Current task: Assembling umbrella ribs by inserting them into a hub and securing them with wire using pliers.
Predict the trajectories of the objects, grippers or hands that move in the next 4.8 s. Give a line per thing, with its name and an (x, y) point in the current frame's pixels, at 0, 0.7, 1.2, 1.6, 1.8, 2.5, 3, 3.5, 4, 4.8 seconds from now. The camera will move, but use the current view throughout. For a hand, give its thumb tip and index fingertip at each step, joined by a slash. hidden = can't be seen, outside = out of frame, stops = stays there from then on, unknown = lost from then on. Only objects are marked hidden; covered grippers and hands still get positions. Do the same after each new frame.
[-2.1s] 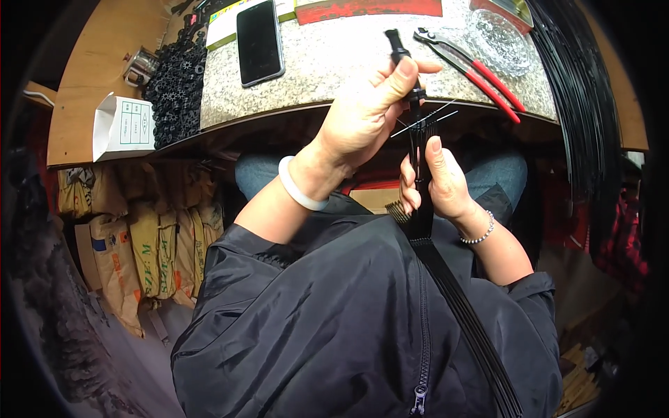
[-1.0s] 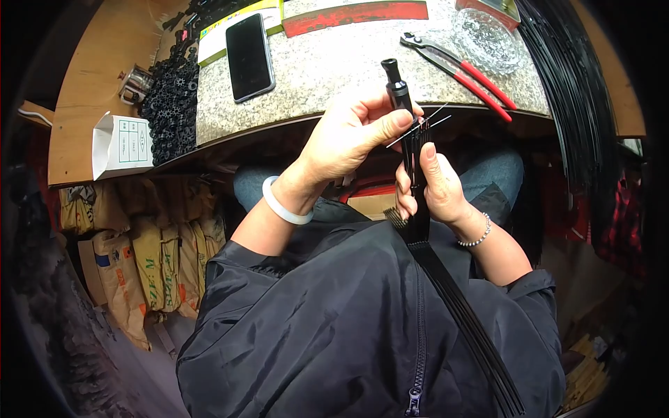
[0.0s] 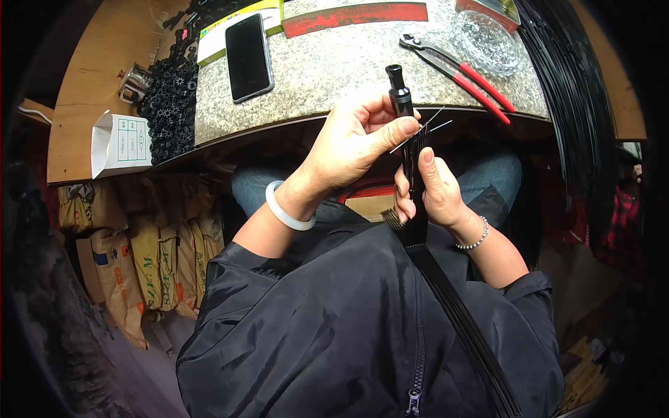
bundle of black umbrella ribs: (417, 237) (417, 237) (416, 244) (414, 242) (415, 239) (417, 127) (405, 113) (364, 141) (372, 131) (365, 133)
black tubular umbrella runner: (400, 96) (412, 100) (428, 104) (427, 104) (429, 100) (399, 44) (397, 52) (395, 63) (398, 62) (380, 58)
left hand: (413, 125)/(418, 116) (420, 170)/(424, 109) (420, 153)/(437, 125) (425, 160)/(436, 122) (423, 157)/(435, 125) (366, 75)/(412, 76) (448, 148)/(405, 75) (395, 117)/(386, 88) (386, 116)/(393, 81) (391, 106)/(377, 73)

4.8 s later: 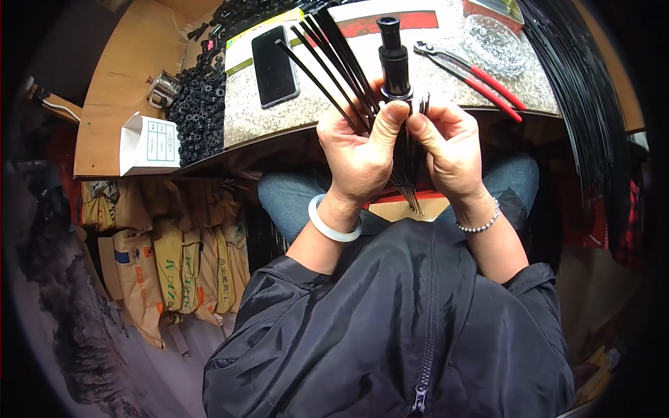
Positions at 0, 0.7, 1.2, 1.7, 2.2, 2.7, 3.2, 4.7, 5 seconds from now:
bundle of black umbrella ribs: (385, 131) (376, 124) (370, 126) (353, 131) (336, 126) (343, 126) (339, 125) (318, 115) (298, 100)
black tubular umbrella runner: (394, 63) (385, 74) (374, 79) (329, 62) (332, 69) (335, 66) (332, 78) (309, 58) (299, 52)
red-handled pliers: (466, 73) (466, 73) (466, 73) (466, 73) (466, 73) (466, 73) (466, 73) (435, 146) (436, 142)
left hand: (406, 103)/(392, 75) (403, 114)/(393, 83) (385, 122)/(393, 86) (301, 118)/(360, 51) (384, 88)/(392, 71) (396, 96)/(397, 76) (387, 100)/(394, 76) (369, 89)/(377, 71) (363, 88)/(369, 69)
right hand: (410, 118)/(403, 108) (408, 126)/(405, 120) (406, 118)/(393, 114) (358, 197)/(363, 184) (359, 195)/(394, 51) (375, 126)/(384, 116) (404, 114)/(410, 132) (476, 213)/(488, 201) (466, 170)/(470, 123)

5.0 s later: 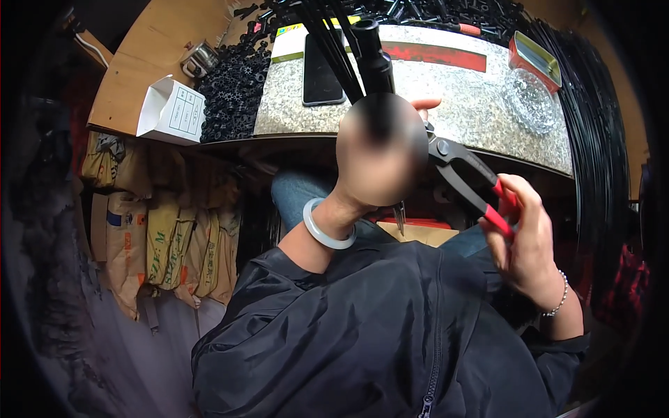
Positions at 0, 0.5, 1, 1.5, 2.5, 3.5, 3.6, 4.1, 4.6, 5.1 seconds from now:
bundle of black umbrella ribs: (361, 110) (384, 136) (392, 139) (392, 140) (399, 134) (422, 148) (423, 150) (373, 118) (385, 130) (391, 142)
black tubular umbrella runner: (374, 65) (389, 81) (401, 80) (403, 84) (424, 85) (447, 102) (448, 105) (377, 66) (398, 77) (406, 91)
red-handled pliers: (476, 183) (471, 187) (472, 198) (473, 184) (489, 172) (515, 94) (524, 100) (498, 146) (490, 161) (483, 176)
left hand: (430, 119)/(431, 100) (433, 134)/(444, 108) (448, 139)/(447, 116) (439, 144)/(454, 137) (437, 129)/(452, 113) (466, 162)/(483, 128) (464, 151)/(475, 123) (415, 102)/(422, 84) (425, 118)/(439, 100) (439, 132)/(447, 122)
right hand: (491, 211)/(508, 173) (487, 234)/(488, 198) (481, 289)/(474, 241) (493, 225)/(478, 173) (509, 204)/(526, 212) (448, 168)/(455, 144) (453, 163)/(473, 122) (519, 188)/(523, 162) (512, 212)/(534, 209) (505, 216)/(512, 180)

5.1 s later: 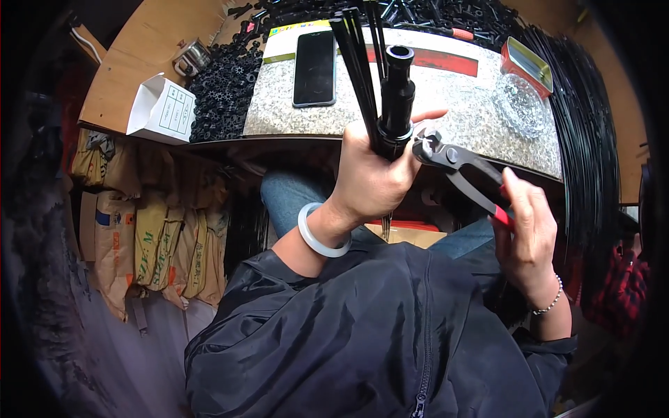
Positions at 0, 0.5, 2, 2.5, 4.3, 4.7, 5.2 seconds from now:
bundle of black umbrella ribs: (380, 144) (392, 149) (382, 133) (401, 138) (415, 146) (411, 150) (404, 154)
black tubular umbrella runner: (397, 94) (416, 103) (393, 99) (418, 95) (435, 102) (429, 104) (421, 108)
red-handled pliers: (473, 180) (472, 214) (518, 88) (517, 82) (470, 272) (467, 268) (453, 263)
left hand: (429, 136)/(437, 125) (437, 143)/(455, 132) (432, 130)/(445, 117) (442, 129)/(457, 119) (458, 155)/(475, 132) (455, 156)/(473, 133) (447, 162)/(462, 136)
right hand: (493, 219)/(501, 183) (484, 274)/(470, 241) (525, 112)/(533, 113) (527, 104)/(535, 109) (438, 168)/(457, 140) (434, 165)/(453, 139) (427, 168)/(443, 139)

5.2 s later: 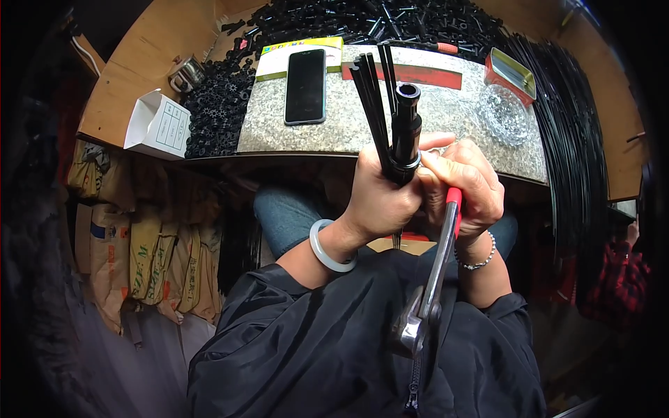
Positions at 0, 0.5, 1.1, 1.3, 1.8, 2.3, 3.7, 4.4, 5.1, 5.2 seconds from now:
bundle of black umbrella ribs: (390, 169) (377, 158) (369, 152) (371, 150) (375, 150) (386, 162) (320, 178) (462, 209) (458, 192) (455, 194)
black tubular umbrella runner: (406, 125) (392, 112) (381, 108) (389, 104) (392, 104) (409, 119) (214, 151) hidden hidden hidden
red-handled pliers: (437, 266) (475, 88) (451, 189) (454, 188) (457, 191) (469, 190) (472, 143) stops
left hand: (431, 174)/(444, 149) (423, 145)/(432, 128) (411, 143)/(423, 128) (413, 139)/(423, 123) (419, 134)/(433, 125) (431, 142)/(438, 131) (239, 129)/(280, 122) (234, 128)/(231, 119) (230, 128)/(224, 123) (228, 126)/(224, 121)
right hand: (411, 181)/(425, 154) (440, 151)/(445, 108) (470, 233)/(474, 234) (472, 234)/(481, 236) (471, 223)/(457, 199) (492, 220)/(480, 217) (420, 342)/(403, 293) (439, 223)/(435, 202) (446, 206)/(437, 202) (451, 208)/(437, 205)

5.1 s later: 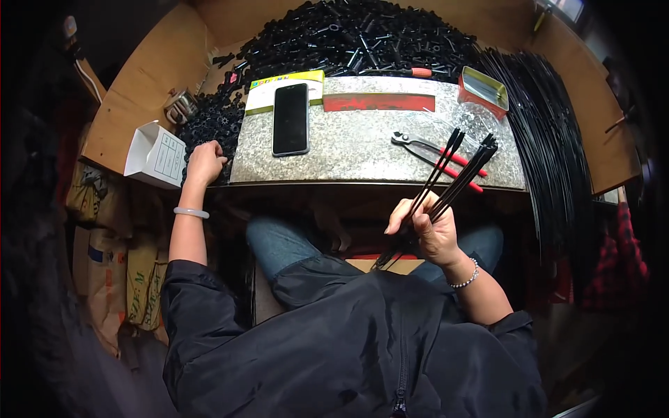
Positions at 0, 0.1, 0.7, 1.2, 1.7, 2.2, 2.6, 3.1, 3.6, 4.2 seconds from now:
bundle of black umbrella ribs: (431, 207) (428, 209) (433, 203) (405, 198) (409, 196) (406, 199) (402, 209) (410, 211) (411, 212) (412, 221)
small black notched hub: hidden hidden hidden (294, 72) (420, 107) (422, 132) (423, 151) (429, 149) (433, 148) (428, 149)
left hand: (222, 159)/(217, 155) (220, 157)/(217, 153) (221, 156)/(221, 154) (278, 77)/(296, 55) (406, 110)/(423, 81) (415, 165)/(423, 115) (418, 171)/(428, 131) (415, 178)/(426, 131) (421, 174)/(430, 96) (436, 182)/(437, 138)
right hand: (420, 220)/(413, 218) (424, 222)/(413, 220) (440, 217)/(426, 210) (403, 209)/(400, 208) (405, 202)/(396, 203) (398, 206)/(391, 204) (429, 187)/(405, 182) (437, 181)/(399, 175) (434, 181)/(401, 175) (416, 182)/(423, 189)

